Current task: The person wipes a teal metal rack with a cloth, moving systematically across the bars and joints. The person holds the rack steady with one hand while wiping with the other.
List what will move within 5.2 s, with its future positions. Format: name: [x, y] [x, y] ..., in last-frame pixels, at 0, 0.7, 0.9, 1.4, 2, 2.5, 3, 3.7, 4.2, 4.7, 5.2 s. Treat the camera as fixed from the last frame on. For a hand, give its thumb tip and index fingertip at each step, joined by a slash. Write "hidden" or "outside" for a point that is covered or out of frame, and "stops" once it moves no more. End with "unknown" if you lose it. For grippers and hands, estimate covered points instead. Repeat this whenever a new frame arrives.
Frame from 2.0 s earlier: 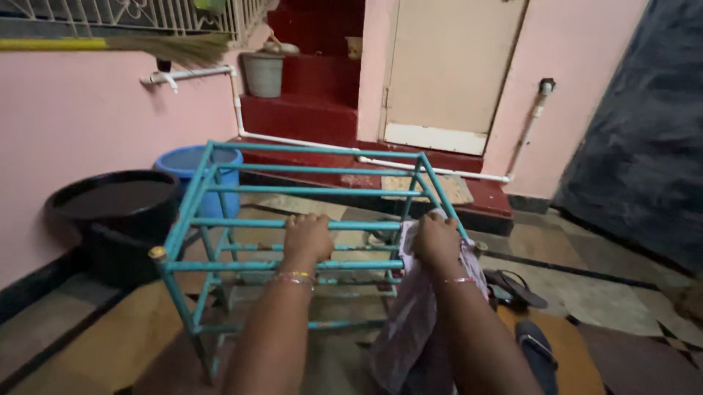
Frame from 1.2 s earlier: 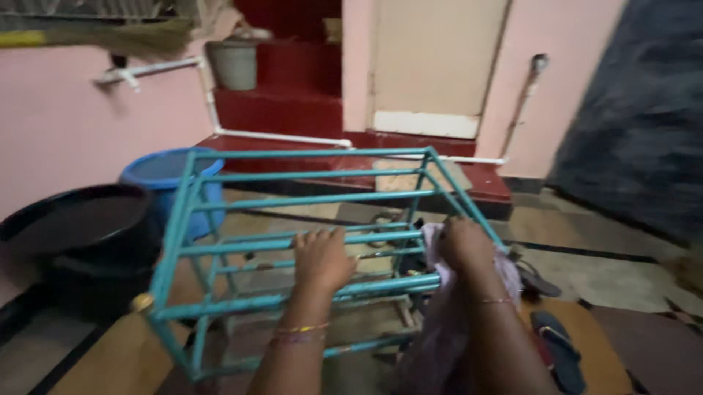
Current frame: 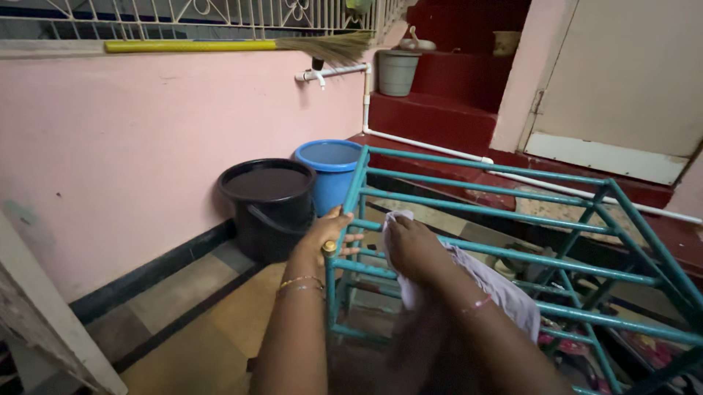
light purple cloth: [450, 296] [411, 300] [401, 295] [432, 291] [425, 294] [423, 299] [406, 336] [374, 310] [383, 312] [388, 314] [372, 319]
left hand: [351, 214]/[346, 205] [346, 217]/[349, 208] [346, 218]/[349, 209] [341, 218]/[347, 209] [343, 220]/[348, 210] [342, 218]/[351, 209] [349, 222]/[347, 211] [347, 225]/[335, 219] [349, 225]/[354, 210] [346, 228]/[352, 216] [337, 228]/[344, 215]
right hand: [389, 238]/[388, 220] [352, 245]/[344, 226] [350, 239]/[341, 223] [344, 247]/[347, 244] [348, 230]/[356, 219] [345, 242]/[353, 226] [401, 301]/[397, 295] [352, 222]/[363, 218] [357, 241]/[353, 224] [359, 233]/[355, 222] [352, 234]/[360, 227]

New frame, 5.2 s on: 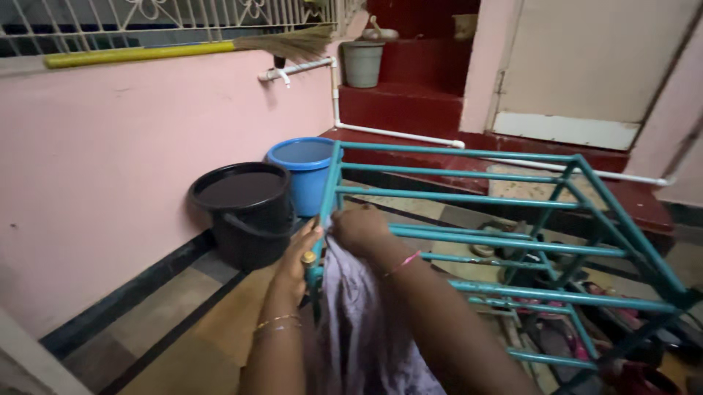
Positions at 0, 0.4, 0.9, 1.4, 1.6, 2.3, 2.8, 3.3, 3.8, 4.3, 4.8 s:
light purple cloth: [362, 318] [372, 316] [387, 329] [417, 322] [430, 325] [517, 334] [533, 347] [567, 355] [575, 371] [576, 373] [552, 376]
left hand: [318, 231]/[323, 217] [306, 217]/[298, 201] [361, 236]/[359, 212] [385, 253]/[366, 215] [408, 258]/[388, 228] [463, 268]/[437, 237] [517, 307]/[514, 279] [504, 287]/[493, 273] [491, 263]/[487, 257] stops
right hand: [334, 235]/[341, 226] [362, 240]/[369, 229] [374, 229]/[376, 231] [464, 253]/[465, 246] [460, 244]/[463, 245] [574, 259]/[574, 251] [586, 259]/[582, 259] [640, 275]/[642, 270] [622, 300]/[638, 262] [644, 301]/[644, 270] [576, 299]/[585, 268]

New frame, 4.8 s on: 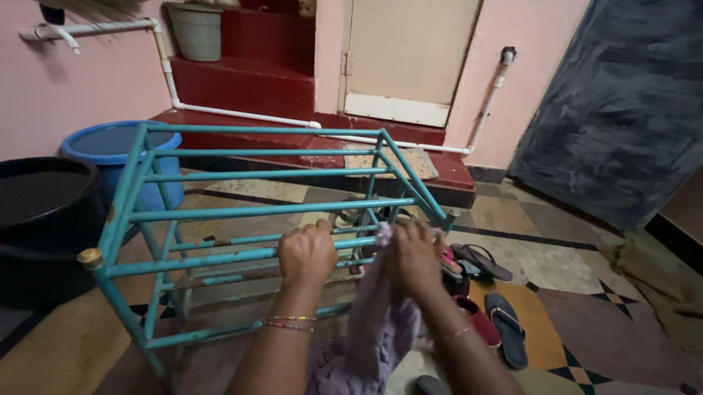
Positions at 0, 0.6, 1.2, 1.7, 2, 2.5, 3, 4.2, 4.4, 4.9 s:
light purple cloth: [379, 324] [350, 341] [339, 335] [349, 333] [306, 345] [325, 341] [264, 342] [220, 389] [211, 393] [226, 366]
left hand: [321, 237]/[319, 236] [336, 234]/[331, 228] [258, 257]/[251, 257] [259, 256]/[253, 256] [255, 244]/[252, 241] [315, 269]/[300, 232] [192, 259]/[187, 245] [201, 261]/[193, 255] [170, 264]/[165, 257] [205, 267]/[205, 251]
right hand: [392, 254]/[397, 227] [355, 247]/[352, 226] [333, 244]/[333, 233] [356, 247]/[358, 238] [272, 264]/[266, 236] [297, 247]/[288, 235] [303, 227]/[316, 243] [299, 234]/[315, 261] [302, 231]/[312, 256] [303, 232]/[304, 244]

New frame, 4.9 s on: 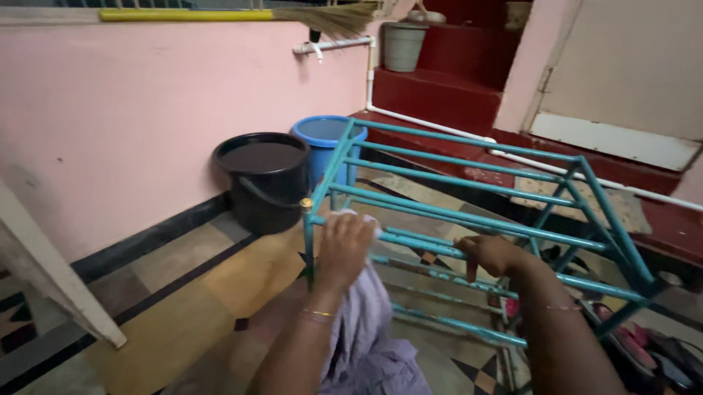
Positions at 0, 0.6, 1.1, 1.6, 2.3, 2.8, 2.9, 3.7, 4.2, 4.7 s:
light purple cloth: [365, 324] [334, 319] [339, 326] [345, 325] [330, 304] [324, 307] [322, 310] [325, 305] [326, 309] [324, 311]
left hand: [369, 238]/[374, 225] [347, 230]/[332, 206] [318, 244]/[295, 224] [307, 219]/[298, 206] [273, 198]/[290, 195] [298, 168]/[321, 172] [286, 184]/[317, 181] [342, 165]/[350, 143] [331, 179]/[318, 160] [325, 184]/[319, 187]

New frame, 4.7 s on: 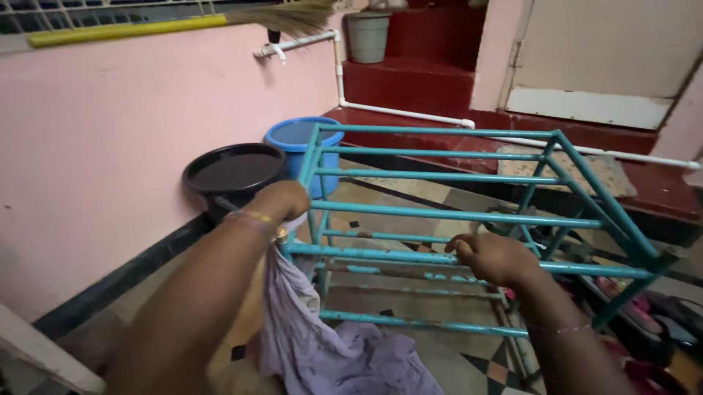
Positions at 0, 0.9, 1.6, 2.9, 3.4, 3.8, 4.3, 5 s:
light purple cloth: [319, 335] [318, 328] [358, 358] [351, 357] [398, 342] [400, 315] [411, 321] [402, 357]
left hand: [303, 200]/[298, 203] [306, 190]/[282, 152] [310, 277]/[291, 249] [333, 218]/[331, 201] [372, 258]/[354, 222] [412, 256]/[405, 250] [408, 244]/[390, 228] [289, 206]/[286, 196]
right hand: [455, 244]/[452, 250] [458, 249]/[453, 250] [457, 245]/[453, 242] [332, 253]/[331, 232] [433, 245]/[440, 240] [433, 210]/[430, 197] [495, 269]/[492, 264] [390, 248]/[400, 232]

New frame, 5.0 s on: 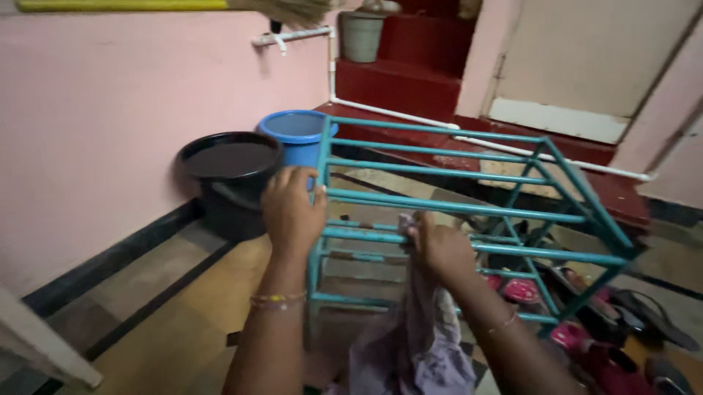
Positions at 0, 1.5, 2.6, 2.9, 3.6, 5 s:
light purple cloth: [417, 335] [369, 334] [464, 348] [501, 325] [579, 323] [557, 337]
left hand: [319, 190]/[317, 180] [310, 206]/[323, 195] [453, 222]/[444, 219] [524, 248]/[499, 235] [568, 276]/[547, 265] [564, 263]/[549, 260]
right hand: [408, 234]/[417, 221] [343, 243]/[340, 229] [474, 260]/[476, 239] [552, 271]/[547, 244] [670, 259]/[664, 233] [645, 275]/[637, 273]

